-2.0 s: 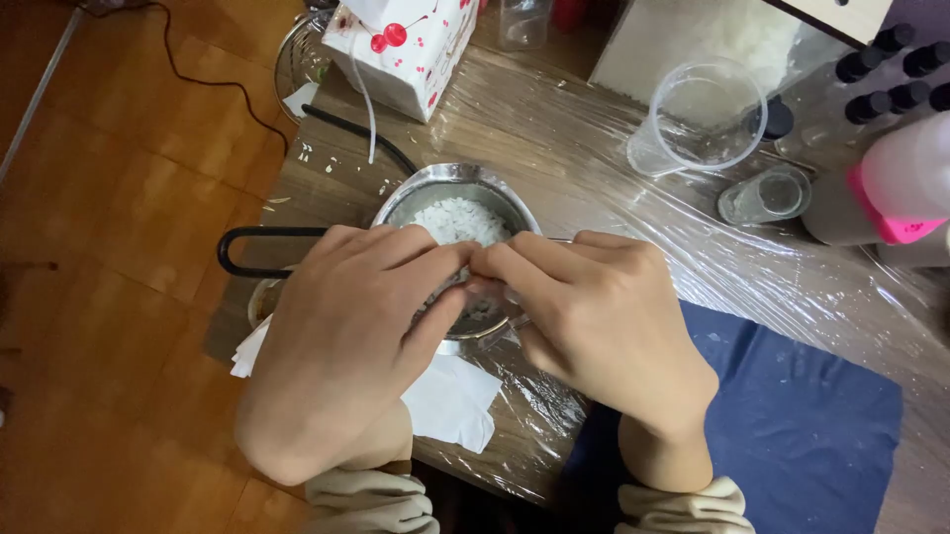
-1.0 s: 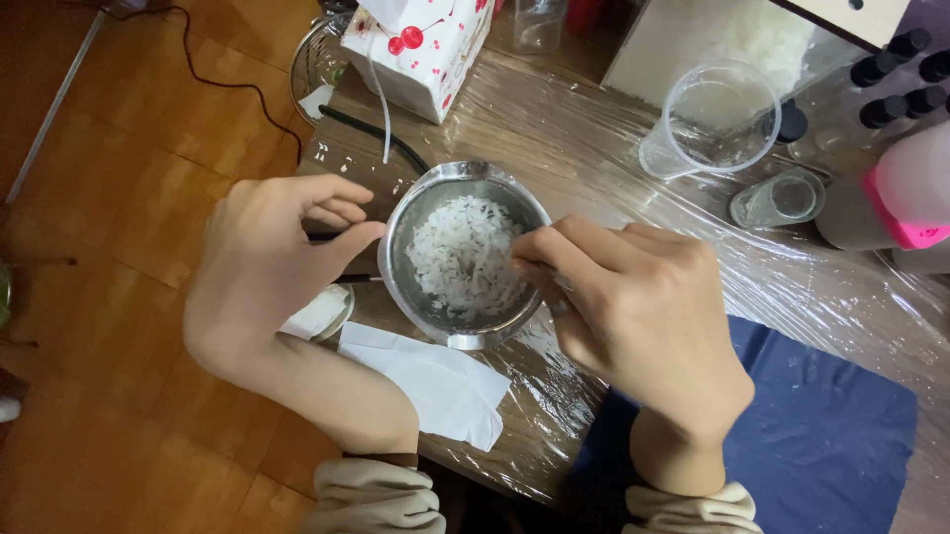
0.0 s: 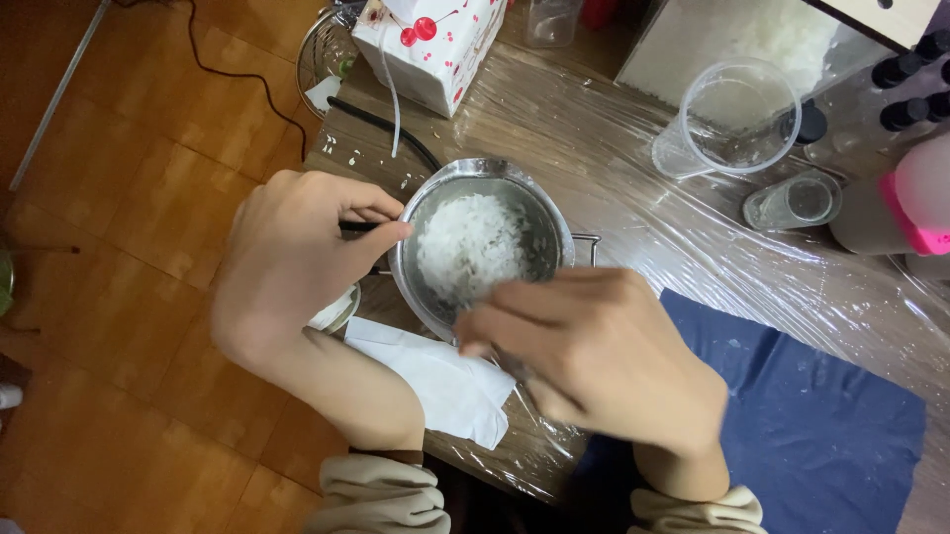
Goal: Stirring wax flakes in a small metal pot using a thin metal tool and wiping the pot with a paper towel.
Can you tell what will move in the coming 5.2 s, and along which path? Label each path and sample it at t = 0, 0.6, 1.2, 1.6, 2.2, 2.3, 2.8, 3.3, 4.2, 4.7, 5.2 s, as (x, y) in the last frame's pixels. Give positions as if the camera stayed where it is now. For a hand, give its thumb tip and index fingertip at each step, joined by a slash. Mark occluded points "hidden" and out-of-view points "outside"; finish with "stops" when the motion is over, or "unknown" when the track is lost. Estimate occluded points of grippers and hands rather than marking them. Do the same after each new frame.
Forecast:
thin metal stirring tool: (503, 286) (478, 255) (547, 259) (528, 308) (476, 253) (477, 242) (469, 255) (481, 261) (505, 272) (520, 244) (537, 240)
right hand: (532, 335)/(478, 351) (534, 269)/(480, 260) (542, 243)/(544, 257) (576, 307)/(527, 311) (552, 291)/(484, 276) (534, 265)/(480, 268) (538, 286)/(480, 283) (515, 305)/(475, 305) (513, 262)/(487, 280) (536, 234)/(516, 242) (529, 233)/(523, 241)

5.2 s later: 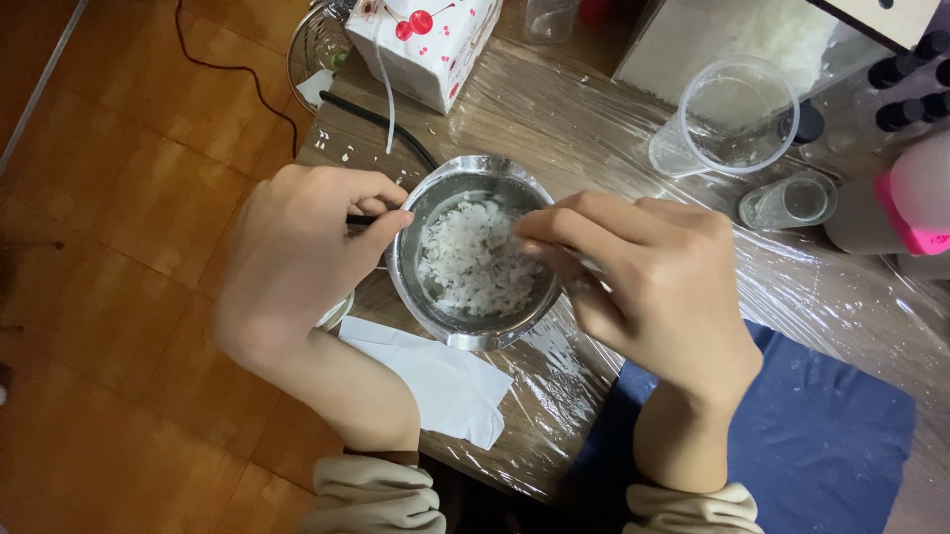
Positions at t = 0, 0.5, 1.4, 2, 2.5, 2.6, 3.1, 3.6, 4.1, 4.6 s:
thin metal stirring tool: (537, 240) (554, 238) (516, 325) (459, 301) (479, 249) (491, 233) (489, 263) (527, 246) (558, 276) (505, 320)
right hand: (529, 233)/(523, 241) (567, 233)/(562, 244) (555, 396)/(524, 354) (482, 312)/(467, 306) (530, 264)/(482, 271) (566, 267)/(496, 257) (546, 280)/(497, 292) (553, 237)/(532, 247) (561, 272)/(560, 283) (571, 348)/(524, 340)

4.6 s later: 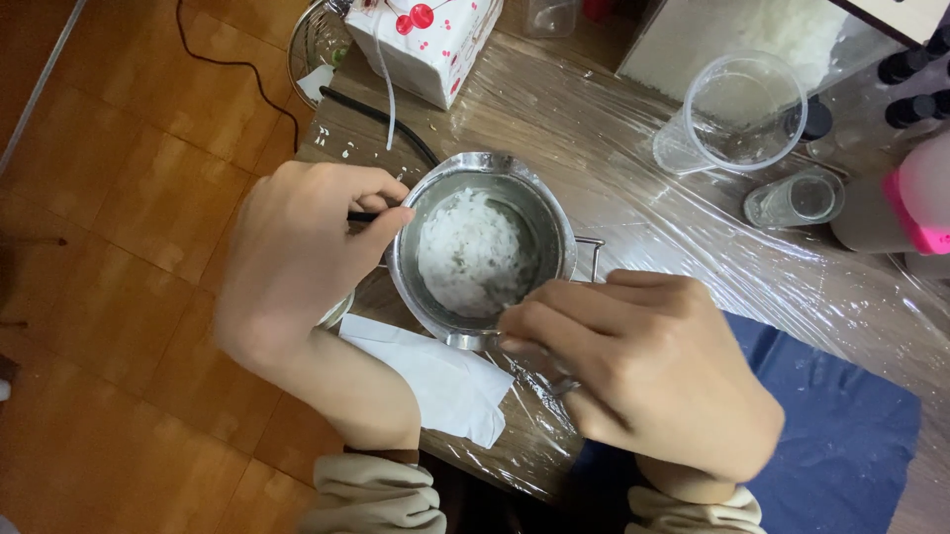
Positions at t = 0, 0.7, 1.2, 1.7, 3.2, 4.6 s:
thin metal stirring tool: (505, 320) (485, 273) (542, 243) (570, 274) (522, 281) (463, 371)
left hand: (405, 207)/(402, 228) (444, 369)/(478, 336) (468, 382)/(489, 354) (466, 354)/(506, 319) (323, 233)/(356, 185) (309, 280)/(349, 204)
right hand: (571, 350)/(524, 342) (508, 268)/(497, 285) (558, 239)/(543, 251) (583, 275)/(580, 280) (524, 281)/(524, 286) (473, 366)/(480, 381)

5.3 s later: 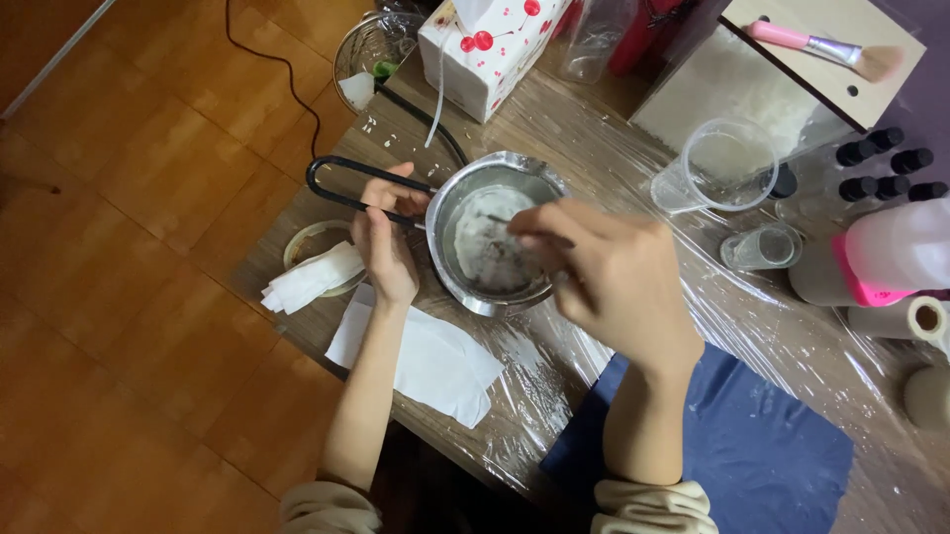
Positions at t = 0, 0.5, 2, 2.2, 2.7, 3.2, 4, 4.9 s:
thin metal stirring tool: (522, 230) (576, 231) (565, 224) (583, 239) (505, 279) (509, 228) (560, 250) (513, 231)
left hand: (372, 211)/(409, 170) (372, 211)/(417, 205) (375, 214)/(417, 207) (376, 211)/(413, 204) stops
right hand: (537, 228)/(524, 242) (586, 224)/(580, 239) (572, 221)/(563, 229) (587, 231)/(585, 245) (519, 277)/(516, 288) (545, 233)/(519, 238) (578, 253)/(567, 261) (540, 230)/(518, 239)

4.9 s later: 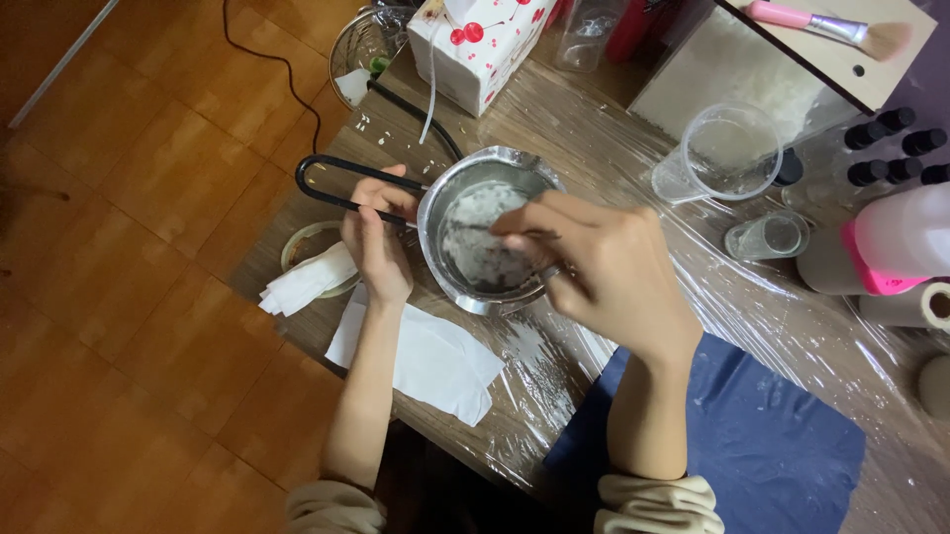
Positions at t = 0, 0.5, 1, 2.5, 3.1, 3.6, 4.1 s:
thin metal stirring tool: (502, 230) (572, 213) (547, 260) (503, 259) (517, 228) (536, 226) (549, 275)
right hand: (529, 228)/(508, 237) (580, 206)/(566, 220) (542, 258)/(542, 270) (567, 291)/(519, 275) (550, 232)/(527, 241) (551, 231)/(541, 226) (565, 276)/(558, 277)

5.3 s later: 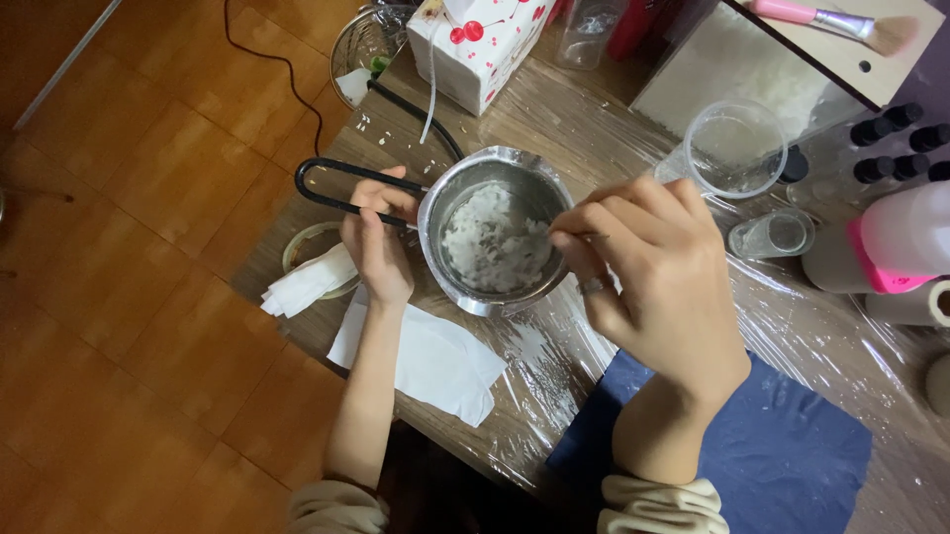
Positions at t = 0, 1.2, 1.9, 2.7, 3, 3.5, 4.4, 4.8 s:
thin metal stirring tool: (558, 231) (516, 221) (564, 250) (517, 233) (541, 219) (532, 254) (577, 249) (499, 269)
right hand: (570, 231)/(564, 241) (536, 219)/(521, 227) (577, 247)/(571, 261) (559, 233)/(522, 238) (549, 216)/(537, 224) (571, 265)/(540, 275) (569, 242)/(575, 254) (505, 278)/(514, 285)

